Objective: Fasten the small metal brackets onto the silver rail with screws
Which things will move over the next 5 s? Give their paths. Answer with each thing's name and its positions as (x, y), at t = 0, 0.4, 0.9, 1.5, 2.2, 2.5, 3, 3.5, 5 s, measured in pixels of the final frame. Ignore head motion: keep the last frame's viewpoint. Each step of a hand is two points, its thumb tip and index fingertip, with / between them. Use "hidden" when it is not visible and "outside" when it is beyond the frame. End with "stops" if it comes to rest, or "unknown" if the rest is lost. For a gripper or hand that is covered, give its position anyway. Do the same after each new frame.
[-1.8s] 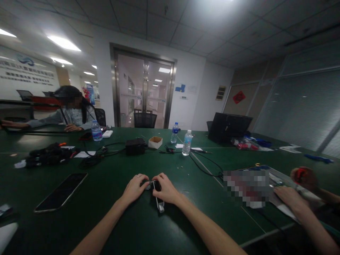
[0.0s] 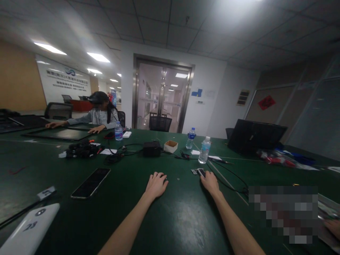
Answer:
silver metal rail: (202, 174) (203, 171) (204, 173) (203, 172) (204, 172) (203, 172) (167, 191) (164, 219) (165, 217)
left hand: (168, 181)/(168, 177) (168, 182)/(168, 178) (168, 183)/(168, 178) (168, 183)/(168, 178) (168, 183)/(168, 178) (168, 183)/(168, 178) (163, 179)/(163, 177) (165, 195)/(166, 190) (163, 195)/(165, 194)
right hand: (203, 176)/(205, 175) (203, 174)/(205, 170) (204, 174)/(206, 172) (206, 175)/(205, 170) (207, 172)/(205, 174) (205, 172)/(204, 173) (170, 193)/(170, 192) (191, 174)/(194, 171) (166, 184)/(163, 180)

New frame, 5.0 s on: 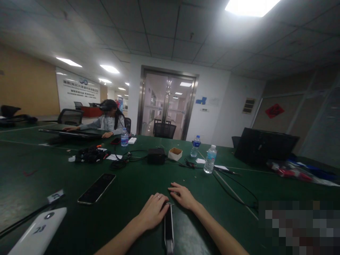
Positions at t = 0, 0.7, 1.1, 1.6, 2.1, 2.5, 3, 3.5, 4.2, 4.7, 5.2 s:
right hand: (171, 193)/(167, 189) (185, 177)/(187, 174) (183, 193)/(180, 189) (194, 200)/(186, 197) (195, 200)/(192, 197) (196, 202)/(195, 202) (182, 207)/(178, 205) (179, 211)/(176, 211) (180, 213)/(176, 210) (176, 211)/(173, 209) (177, 209)/(175, 204)

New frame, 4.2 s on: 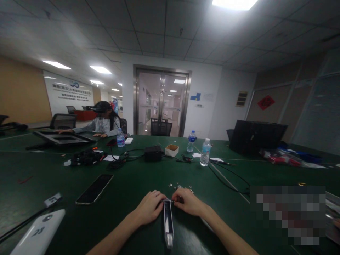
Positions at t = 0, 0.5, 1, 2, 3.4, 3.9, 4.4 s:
right hand: (176, 204)/(173, 202) (172, 203)/(169, 201) (173, 200)/(171, 196) (196, 194)/(194, 194) (177, 202)/(174, 200) stops

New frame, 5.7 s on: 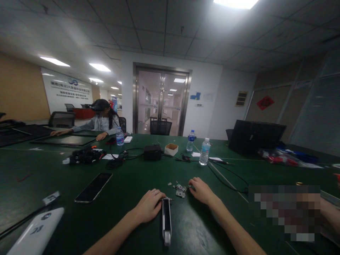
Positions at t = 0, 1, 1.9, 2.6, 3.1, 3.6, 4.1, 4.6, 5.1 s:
right hand: (191, 188)/(189, 186) (191, 192)/(189, 190) (188, 189)/(188, 191) (176, 202)/(172, 200) (176, 202)/(171, 200) (174, 201)/(170, 199) (183, 187)/(179, 186) (187, 189)/(186, 190) (189, 190)/(189, 192)

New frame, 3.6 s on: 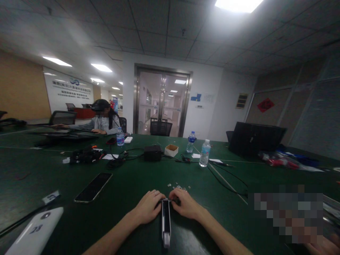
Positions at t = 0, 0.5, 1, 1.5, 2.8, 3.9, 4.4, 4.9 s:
right hand: (174, 203)/(170, 200) (183, 189)/(180, 188) (187, 191)/(186, 192) (189, 192)/(189, 194) (190, 197)/(190, 200) (181, 197)/(178, 197) (173, 204)/(171, 203) (174, 203)/(171, 200)

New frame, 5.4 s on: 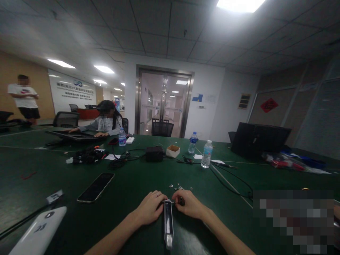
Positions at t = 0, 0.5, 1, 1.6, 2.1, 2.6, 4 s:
right hand: (179, 205)/(173, 202) (176, 204)/(173, 202) (174, 204)/(172, 201) (174, 204)/(173, 203) (174, 204)/(173, 203) (188, 191)/(185, 190) (190, 193)/(188, 194)

